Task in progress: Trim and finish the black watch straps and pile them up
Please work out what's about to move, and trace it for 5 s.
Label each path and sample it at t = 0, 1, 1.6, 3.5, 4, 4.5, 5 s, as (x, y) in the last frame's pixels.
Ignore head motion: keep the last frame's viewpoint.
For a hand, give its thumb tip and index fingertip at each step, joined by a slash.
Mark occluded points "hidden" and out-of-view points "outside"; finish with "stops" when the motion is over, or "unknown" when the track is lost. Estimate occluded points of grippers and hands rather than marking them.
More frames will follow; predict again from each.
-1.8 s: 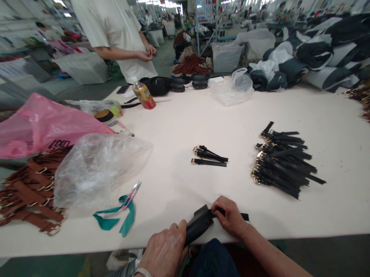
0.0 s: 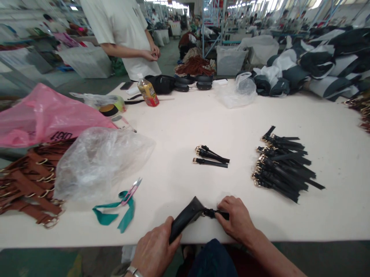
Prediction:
black electric trimmer: (185, 219) (185, 224) (182, 224) hidden (178, 229) (182, 228) (189, 214)
black strap with gold buckle: (223, 215) (216, 214) (214, 214) (207, 220) (198, 221) (196, 212) (197, 215)
left hand: (176, 235)/(173, 222) (173, 243)/(170, 226) (170, 242)/(168, 228) unknown
right hand: (219, 214)/(217, 210) (211, 216)/(208, 211) (212, 215)/(208, 214) (208, 211)/(211, 207) (208, 217)/(203, 211) (204, 204)/(198, 203) (205, 205)/(199, 200)

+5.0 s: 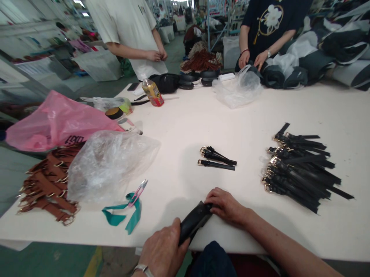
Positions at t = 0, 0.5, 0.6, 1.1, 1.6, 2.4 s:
black electric trimmer: (193, 221) (192, 219) (187, 222) (178, 216) (183, 215) (179, 219)
left hand: (182, 239)/(178, 226) (182, 236)/(178, 228) (179, 237)/(175, 228) (172, 235)/(167, 230) (175, 232)/(170, 224) (168, 239)/(165, 224)

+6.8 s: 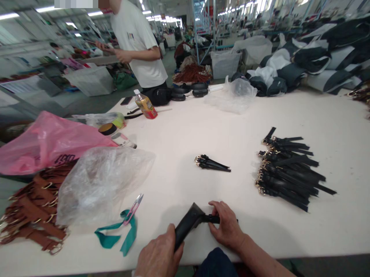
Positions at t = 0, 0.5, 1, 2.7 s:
black electric trimmer: (187, 223) (193, 222) (193, 221) (180, 252)
left hand: (176, 242)/(173, 227) (182, 242)/(179, 225) (183, 242)/(180, 228) outside/(165, 258)
right hand: (214, 224)/(209, 205) (214, 224)/(210, 209) (212, 224)/(207, 211) (202, 229)/(204, 232)

